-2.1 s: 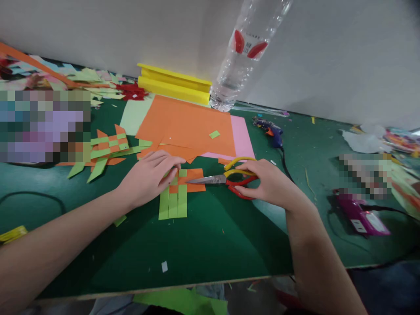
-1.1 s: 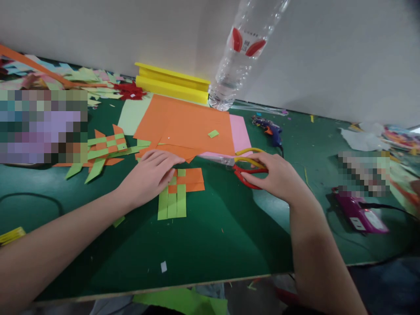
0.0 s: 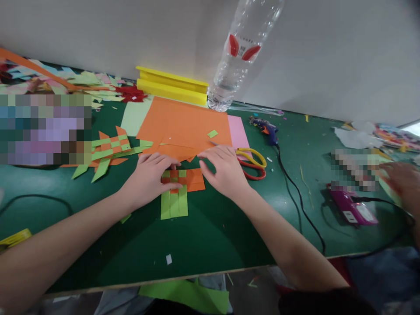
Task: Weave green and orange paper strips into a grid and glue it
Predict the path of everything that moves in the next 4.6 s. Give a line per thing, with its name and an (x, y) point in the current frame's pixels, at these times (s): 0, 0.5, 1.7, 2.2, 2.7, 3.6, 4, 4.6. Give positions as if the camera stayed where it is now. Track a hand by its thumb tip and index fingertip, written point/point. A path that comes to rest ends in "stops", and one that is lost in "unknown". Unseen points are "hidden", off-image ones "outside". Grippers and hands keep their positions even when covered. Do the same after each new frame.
green and orange woven paper grid: (178, 185) (178, 187) (180, 195) (178, 194) (178, 193) (175, 197) stops
left hand: (183, 184)/(177, 169) (182, 175)/(184, 167) (188, 180)/(183, 180) (184, 178)/(181, 179) (182, 177)/(181, 178) (187, 183)/(186, 179) (185, 183)/(184, 185) (184, 187)/(185, 184)
right hand: (203, 162)/(197, 160) (199, 171)/(195, 166) (194, 179)/(196, 182) (196, 177)/(199, 181) (196, 176)/(198, 179) (194, 182)/(197, 185) (190, 187)/(194, 189) (194, 182)/(196, 185)

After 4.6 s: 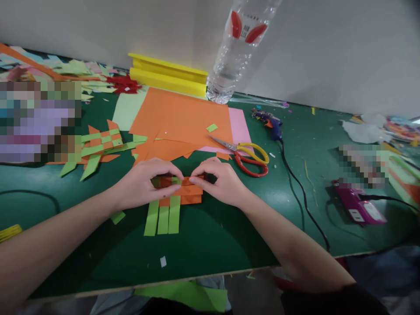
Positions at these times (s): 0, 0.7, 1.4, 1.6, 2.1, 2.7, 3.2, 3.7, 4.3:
green and orange woven paper grid: (169, 199) (170, 204) (169, 206) (170, 206) (169, 206) (170, 207) (171, 193) (170, 185) (170, 183)
left hand: (179, 185)/(181, 182) (181, 190)/(177, 185) (182, 191)/(176, 186) (182, 192)/(177, 187) (182, 193)/(176, 187) (182, 194)/(174, 189) (180, 178)/(180, 171) (176, 169)/(174, 166) (176, 166)/(172, 170)
right hand: (190, 179)/(192, 182) (187, 183)/(190, 186) (187, 183)/(191, 187) (187, 184)/(190, 187) (186, 185)/(190, 188) (187, 184)/(190, 188) (192, 176)/(193, 180) (192, 175)/(198, 173) (192, 174)/(204, 178)

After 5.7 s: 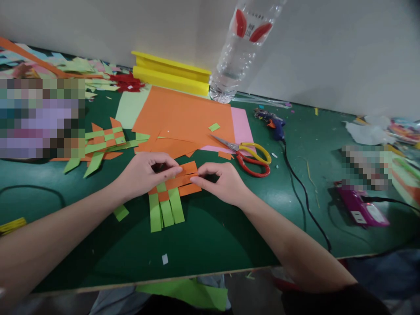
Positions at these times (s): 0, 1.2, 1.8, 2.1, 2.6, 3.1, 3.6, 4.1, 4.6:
green and orange woven paper grid: (168, 191) (170, 193) (175, 183) (177, 183) (177, 182) (178, 182) (180, 179) (184, 175) (184, 175)
left hand: (182, 170)/(176, 176) (185, 173)/(179, 176) (180, 169)/(184, 162) (181, 176)/(181, 171) (175, 171)/(180, 172) (174, 167)/(182, 168) (188, 216)/(180, 202) (190, 204)/(185, 193) (193, 206)/(189, 191)
right hand: (191, 180)/(197, 185) (192, 177)/(200, 183) (197, 172)/(207, 180) (198, 172)/(209, 180) (200, 168)/(194, 168) (214, 156)/(205, 156) (243, 137)/(237, 138) (275, 131)/(271, 125) (299, 133)/(303, 126)

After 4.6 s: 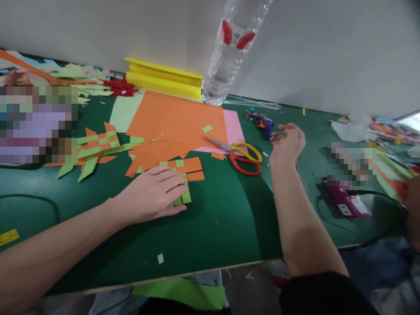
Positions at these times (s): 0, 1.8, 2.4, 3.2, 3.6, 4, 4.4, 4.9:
blue hot glue gun: (262, 123) (268, 120) (224, 137) (211, 150) stops
left hand: (187, 205)/(183, 191) (172, 162)/(167, 172) (168, 159)/(163, 167) (170, 161)/(166, 167) stops
right hand: (286, 132)/(289, 126) (265, 126)/(269, 126) (227, 153)/(234, 139) (225, 165)/(227, 148) stops

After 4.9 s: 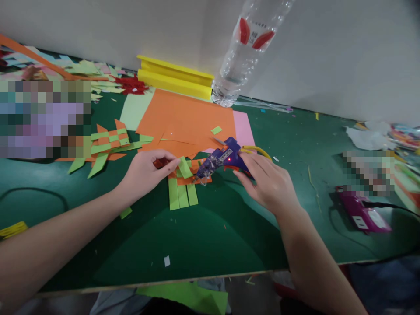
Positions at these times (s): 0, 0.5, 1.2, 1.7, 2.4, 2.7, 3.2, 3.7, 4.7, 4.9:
red and yellow scissors: (253, 150) (253, 150) (253, 150) (253, 150) (253, 150) (244, 151) (245, 151) (240, 173) (231, 184) (231, 184)
blue hot glue gun: (224, 157) (226, 155) (270, 135) (288, 129) (277, 129) stops
left hand: (180, 162)/(176, 169) (181, 163)/(175, 169) (188, 176)/(182, 181) (180, 166)/(173, 182) (181, 174)/(180, 183) (183, 191)/(183, 193) (177, 167)/(180, 168) (173, 165)/(185, 162) (174, 166)/(184, 165) (175, 167)/(184, 165)
right hand: (238, 171)/(238, 155) (237, 172)/(238, 152) (262, 153)/(280, 133) (279, 142)/(295, 135) (272, 136)/(287, 132) (252, 154)/(254, 151) (249, 161)/(249, 151) (240, 179)/(241, 171) (232, 190)/(230, 182) (233, 194)/(231, 185)

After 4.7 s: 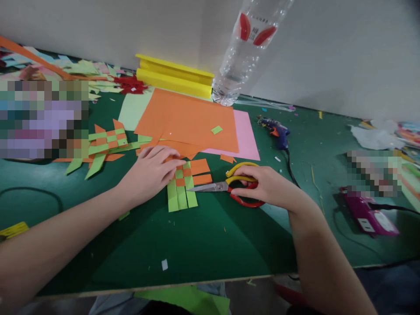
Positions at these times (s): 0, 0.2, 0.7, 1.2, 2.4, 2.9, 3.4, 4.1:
red and yellow scissors: (230, 186) (230, 186) (232, 182) (231, 178) (236, 185) (237, 183) (245, 154) (244, 156)
left hand: (173, 167)/(183, 165) (173, 167)/(183, 166) (173, 168)/(183, 166) (173, 167)/(183, 167) (173, 168)/(182, 167) (173, 167)/(182, 167) (174, 165)/(182, 156) (175, 215)/(175, 193)
right hand: (232, 192)/(231, 183) (233, 196)/(231, 186) (232, 187)/(234, 180) (230, 183)/(233, 175) (237, 189)/(238, 181) (238, 187)/(240, 179) (248, 158)/(249, 156) (279, 147)/(279, 151)

